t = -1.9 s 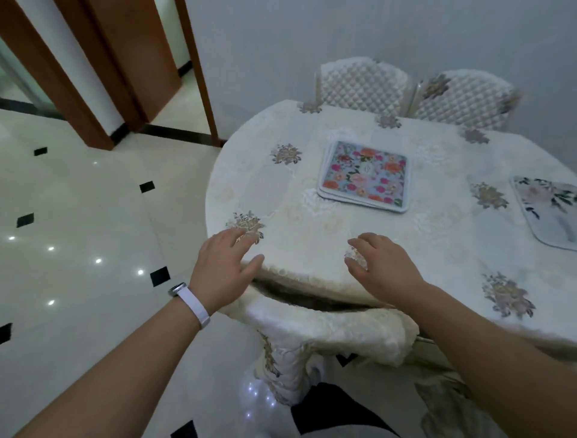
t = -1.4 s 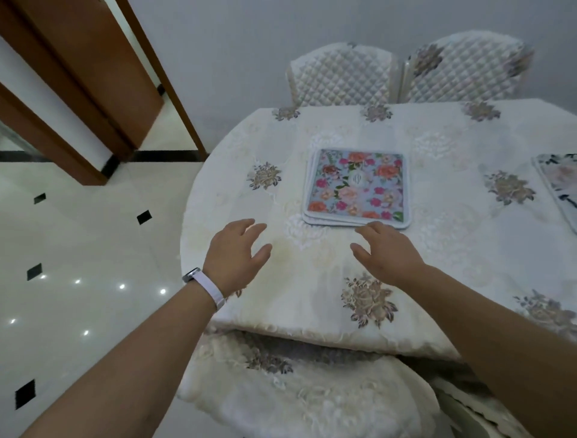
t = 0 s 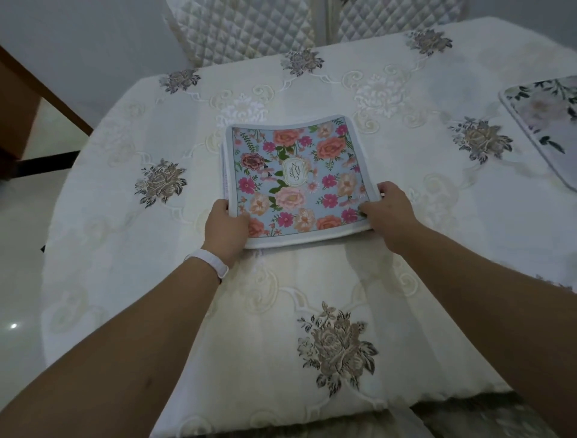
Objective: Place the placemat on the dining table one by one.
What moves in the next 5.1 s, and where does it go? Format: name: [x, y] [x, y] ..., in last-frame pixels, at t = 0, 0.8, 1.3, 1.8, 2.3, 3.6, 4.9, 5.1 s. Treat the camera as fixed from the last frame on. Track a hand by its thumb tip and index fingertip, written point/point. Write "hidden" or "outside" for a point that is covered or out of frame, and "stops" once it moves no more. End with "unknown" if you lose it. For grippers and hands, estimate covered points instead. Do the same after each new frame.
blue placemat with pink and orange roses: [297, 180] [381, 292] [515, 360] outside outside [562, 278] stops
left hand: [243, 212]/[241, 208] [279, 319]/[279, 319] [397, 391]/[392, 374] [544, 348]/[533, 321] [530, 349]/[512, 334] [529, 227]/[496, 193] outside/[547, 299] outside/[545, 303]
right hand: [362, 203]/[368, 193] [496, 366]/[508, 349] outside outside outside [518, 243]/[506, 199] outside/[559, 287] outside/[564, 300]

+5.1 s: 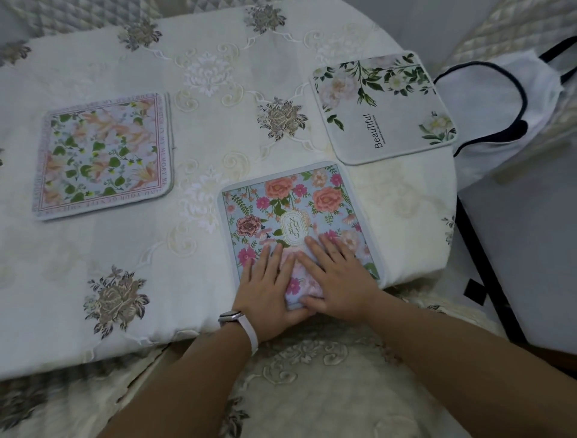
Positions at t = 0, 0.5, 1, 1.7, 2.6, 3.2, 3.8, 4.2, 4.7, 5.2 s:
green-leaf floral placemat with pink lettered border: [105, 154] [105, 154] [105, 154] [105, 154] [105, 154] [109, 154] [107, 164] [73, 215] [41, 283] [52, 301]
left hand: [313, 303]/[289, 253] [282, 259]/[240, 228] [249, 287]/[223, 256] [65, 276]/[53, 249] outside [40, 183]/[30, 177] [25, 192]/[20, 185] outside outside outside
right hand: [301, 296]/[301, 250] [328, 250]/[347, 210] [348, 247]/[358, 216] [199, 228]/[206, 200] [95, 206]/[116, 181] [134, 161]/[154, 149] [144, 172]/[144, 162] [114, 223]/[108, 212] [74, 294]/[70, 285] [59, 337]/[55, 315]

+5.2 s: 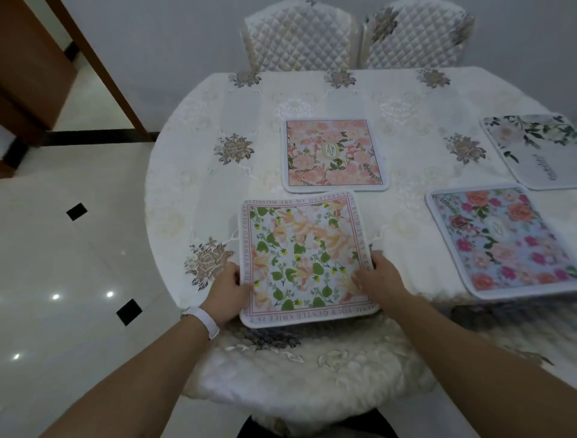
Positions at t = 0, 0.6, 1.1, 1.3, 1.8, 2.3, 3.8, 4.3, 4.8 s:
left hand: [251, 283]/[248, 277] [251, 275]/[249, 271] [285, 278]/[276, 254] [297, 260]/[292, 234] [298, 219]/[294, 195] [289, 217]/[274, 195] [282, 312]/[267, 259] [309, 276]/[300, 242] [297, 224]/[284, 202]
right hand: [359, 275]/[354, 258] [365, 261]/[361, 259] [315, 282]/[323, 252] [298, 272]/[303, 243] [296, 225]/[299, 199] [328, 217]/[342, 195] [331, 307]/[336, 257] [316, 276]/[320, 240] [326, 226]/[333, 199]

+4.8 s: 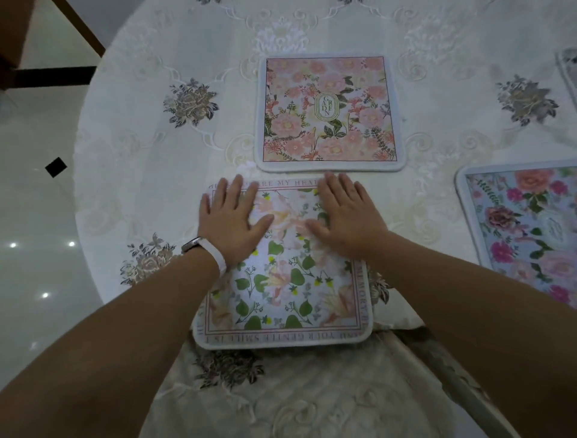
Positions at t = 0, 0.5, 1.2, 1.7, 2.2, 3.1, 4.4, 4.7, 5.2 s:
left hand: [269, 215]/[254, 181] [234, 284]/[211, 262] outside/[10, 335] outside outside outside outside outside outside
right hand: [310, 218]/[323, 177] [341, 259]/[355, 223] [113, 314]/[127, 275] outside outside outside outside outside outside

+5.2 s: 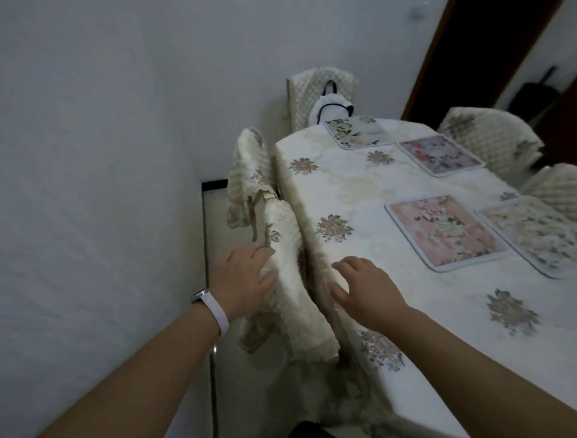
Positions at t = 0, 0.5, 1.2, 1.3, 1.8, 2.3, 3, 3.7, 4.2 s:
pink floral placemat: [445, 229] [445, 229] [445, 229] [445, 229] [447, 229] [446, 230] [410, 215] [361, 176] [340, 159]
left hand: [274, 270]/[270, 255] [308, 224]/[308, 215] [363, 215]/[366, 211] [368, 215]/[373, 211] [409, 197]/[404, 199] [406, 206]/[410, 204] [377, 187]/[378, 184] [328, 157]/[329, 155] [314, 143]/[317, 140]
right hand: [330, 282]/[332, 266] [355, 244]/[361, 238] [399, 259]/[410, 266] [403, 261]/[415, 270] [447, 255]/[459, 271] [452, 258]/[454, 257] [414, 245]/[418, 242] [369, 199]/[372, 194] [337, 174]/[339, 170]

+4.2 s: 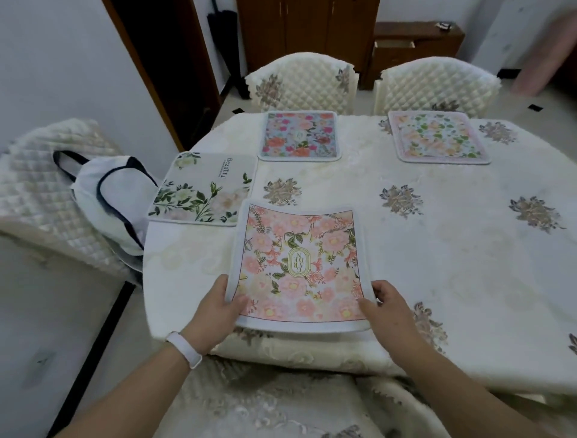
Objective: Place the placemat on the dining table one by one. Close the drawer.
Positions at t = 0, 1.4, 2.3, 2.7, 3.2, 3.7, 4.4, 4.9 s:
pink floral placemat: [299, 266] [278, 290] stops
left hand: [245, 295]/[243, 286] [266, 306]/[265, 276] [277, 250]/[273, 227] [261, 257]/[242, 234] [255, 312]/[238, 277] [267, 353]/[263, 299] [228, 357]/[231, 308] [253, 331]/[257, 303]
right hand: [361, 298]/[359, 292] [279, 314]/[292, 281] [275, 258]/[290, 231] [300, 262]/[324, 241] [299, 315]/[323, 286] [260, 341]/[280, 304] [306, 360]/[331, 317] [340, 324]/[347, 306]

